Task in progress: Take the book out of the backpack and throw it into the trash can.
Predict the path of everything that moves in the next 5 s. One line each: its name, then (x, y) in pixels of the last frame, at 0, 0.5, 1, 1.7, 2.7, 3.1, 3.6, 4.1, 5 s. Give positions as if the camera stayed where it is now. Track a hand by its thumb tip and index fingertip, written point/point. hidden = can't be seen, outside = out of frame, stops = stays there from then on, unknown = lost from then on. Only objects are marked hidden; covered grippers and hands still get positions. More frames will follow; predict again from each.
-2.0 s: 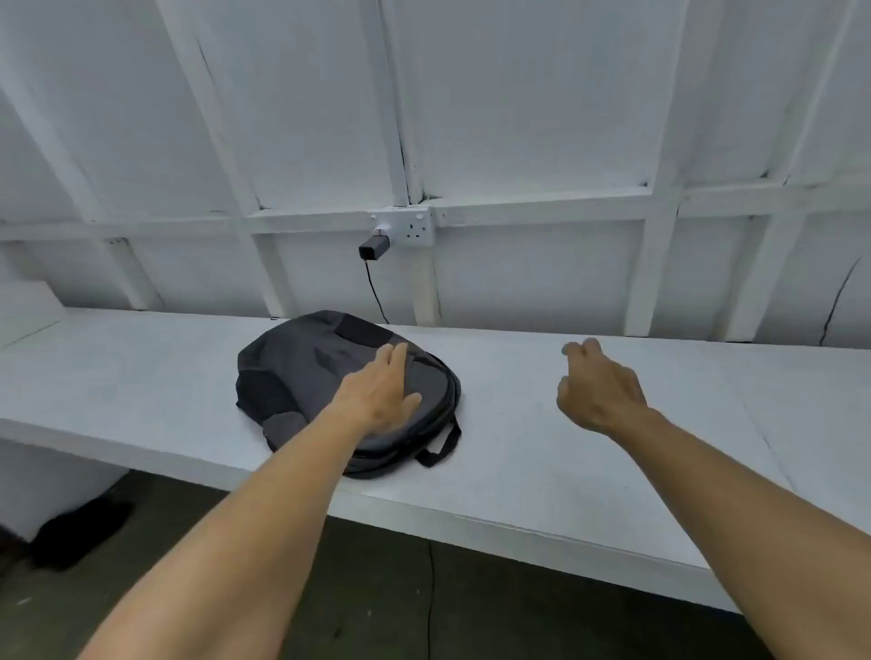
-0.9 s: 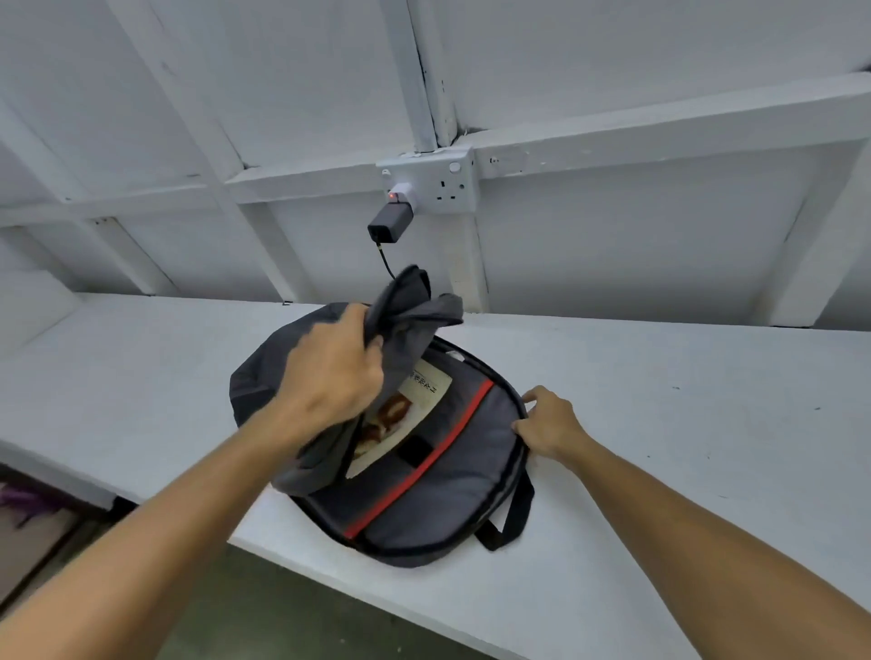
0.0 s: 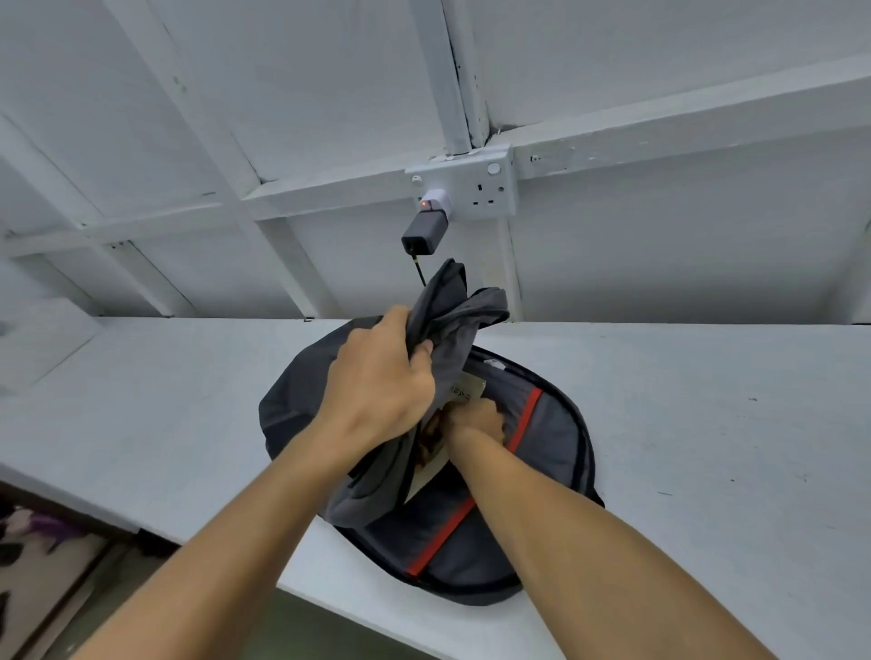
dark gray backpack: (419, 449) (417, 471) (424, 496) (575, 506) (575, 506) (575, 506) hidden hidden hidden
thin book with pastry pictures: (438, 435) (478, 449) (661, 434) outside outside outside hidden hidden outside
left hand: (426, 334)/(418, 330) (433, 337)/(425, 332) (520, 436)/(506, 405) (766, 333)/(798, 333) (729, 398)/(729, 370) (751, 413)/(767, 382) outside unknown
right hand: (457, 407)/(462, 413) (508, 412)/(496, 402) (727, 370)/(698, 355) outside outside outside unknown

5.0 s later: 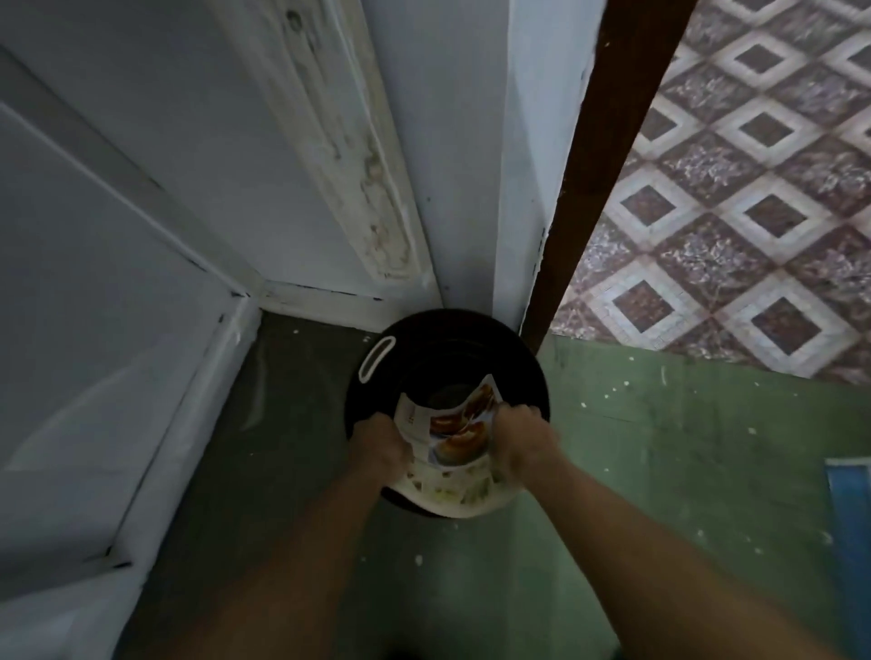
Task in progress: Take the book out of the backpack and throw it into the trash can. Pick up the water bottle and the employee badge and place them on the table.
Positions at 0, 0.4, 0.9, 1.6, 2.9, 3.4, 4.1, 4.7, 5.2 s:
thin book with pastry pictures: (452, 449) (448, 483) (448, 483) hidden hidden hidden hidden hidden hidden
right hand: (498, 434)/(500, 415) (503, 442)/(512, 400) outside unknown

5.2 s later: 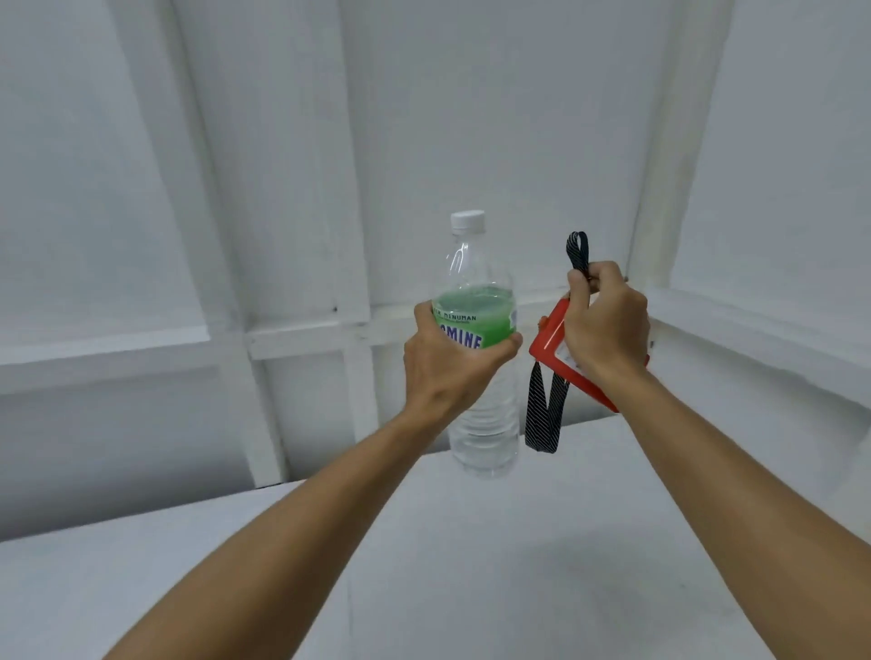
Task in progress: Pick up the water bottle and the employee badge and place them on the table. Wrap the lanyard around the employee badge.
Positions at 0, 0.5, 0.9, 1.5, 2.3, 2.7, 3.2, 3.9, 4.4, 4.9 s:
clear water bottle with green label: (478, 347) outside outside outside outside stops
red badge holder with black lanyard: (574, 357) (180, 490) (2, 562) (12, 571) (0, 488) outside outside outside outside outside
left hand: (517, 335)/(453, 307) (38, 485)/outside outside outside outside outside outside outside outside outside
right hand: (577, 269)/(576, 275) (162, 394)/(181, 396) (13, 460)/(23, 465) (35, 473)/(50, 478) (119, 491)/(111, 489) (72, 417)/(115, 415) outside outside (5, 439)/(0, 469) outside

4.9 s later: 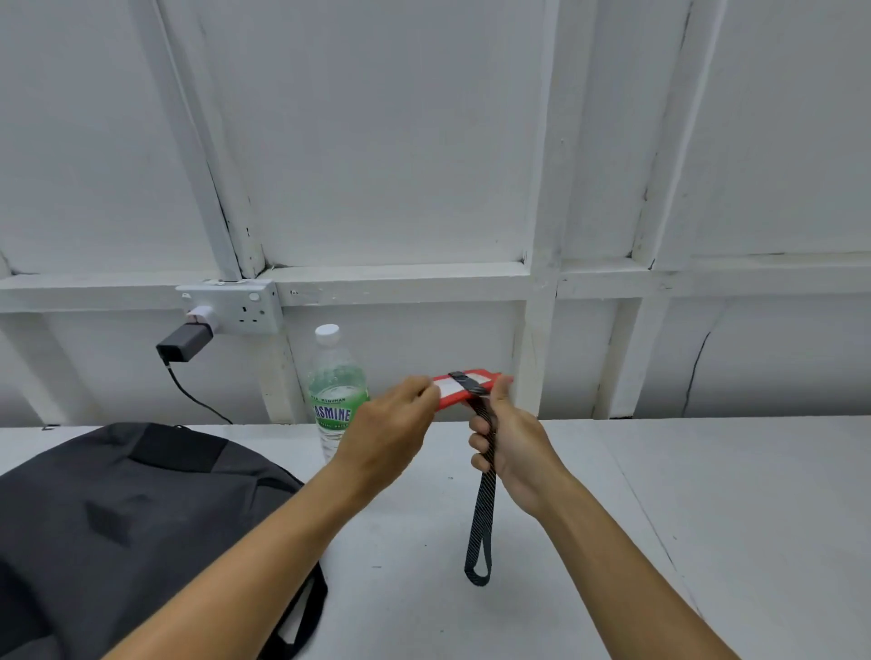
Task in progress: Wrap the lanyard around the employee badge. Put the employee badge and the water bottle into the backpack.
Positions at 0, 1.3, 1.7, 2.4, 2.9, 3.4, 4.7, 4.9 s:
dark gray backpack: (136, 544) (136, 544) (136, 544) (136, 544) (136, 544) (136, 544) (86, 581) (86, 583)
red badge holder with black lanyard: (460, 388) (479, 417) (452, 400) (474, 417) (477, 422) (447, 469) (220, 522) hidden
left hand: (421, 398)/(427, 394) (461, 446)/(449, 395) (431, 404)/(426, 402) (453, 416)/(448, 425) (425, 447)/(441, 434) (392, 496)/(378, 480) (182, 470)/(132, 503) (182, 472)/(131, 504)
right hand: (493, 374)/(462, 405) (480, 415)/(482, 429) (468, 426)/(463, 442) (486, 419)/(483, 438) (480, 452)/(457, 442) (458, 476)/(453, 475) (209, 530)/(204, 536) (191, 522)/(203, 523)

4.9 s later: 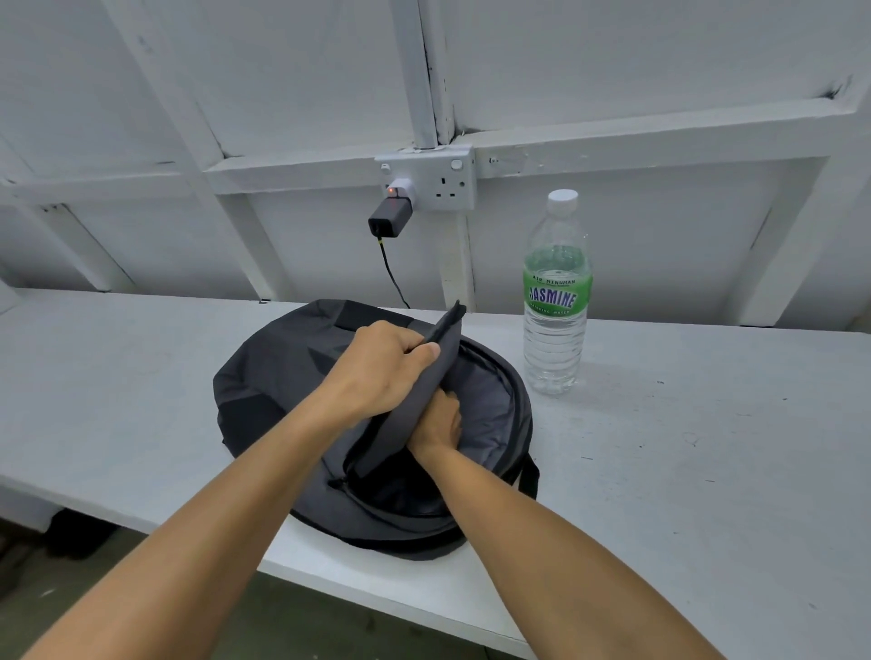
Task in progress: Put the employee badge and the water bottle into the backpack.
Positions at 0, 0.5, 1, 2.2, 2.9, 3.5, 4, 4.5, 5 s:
dark gray backpack: (370, 429) (371, 433) (377, 432) (387, 417) (378, 415) (412, 413) (422, 413) (401, 416) (396, 418)
clear water bottle with green label: (557, 297) (557, 297) (557, 297) (553, 301) (521, 290) (471, 360) (417, 404) hidden hidden
left hand: (432, 342)/(398, 366) (422, 348)/(396, 376) (455, 374)/(438, 410) (397, 317)/(389, 334) (357, 310)/(361, 320) (391, 279)/(399, 282) (432, 306)/(442, 305) (421, 308)/(421, 308) (504, 393)/(483, 357)
right hand: (415, 390)/(420, 392) (508, 397)/(532, 381) (497, 423)/(510, 431) (541, 198)/(571, 190) (562, 179)/(577, 189) (550, 301)/(550, 309) (456, 404)/(467, 404) (407, 405)/(412, 389) (550, 340)/(512, 361)

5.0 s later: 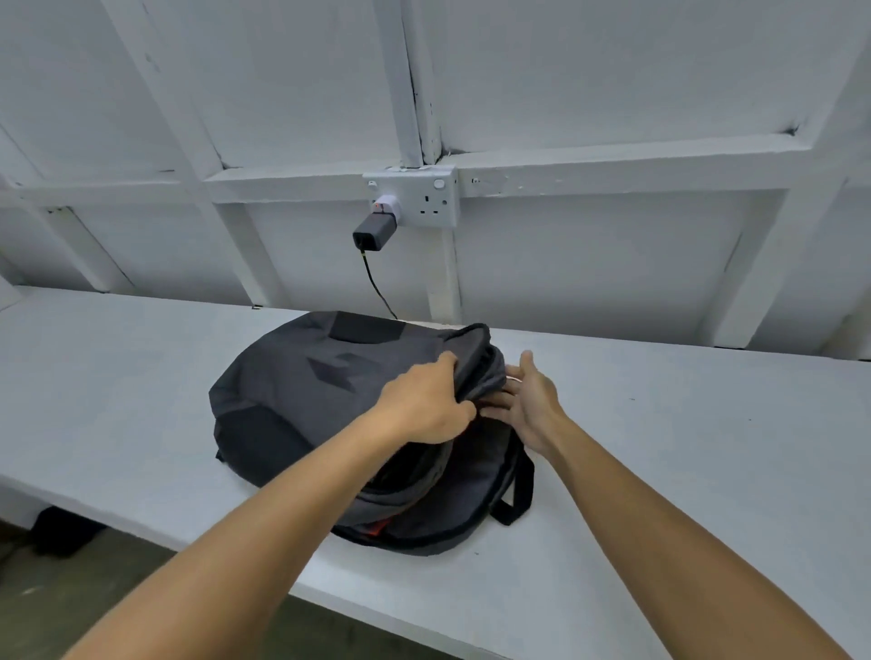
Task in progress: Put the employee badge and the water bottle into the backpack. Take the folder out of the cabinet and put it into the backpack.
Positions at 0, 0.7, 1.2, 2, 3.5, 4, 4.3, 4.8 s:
left hand: (472, 404)/(455, 369) (570, 410)/(530, 349) outside unknown
right hand: (523, 354)/(486, 373) (566, 375)/(579, 363) unknown

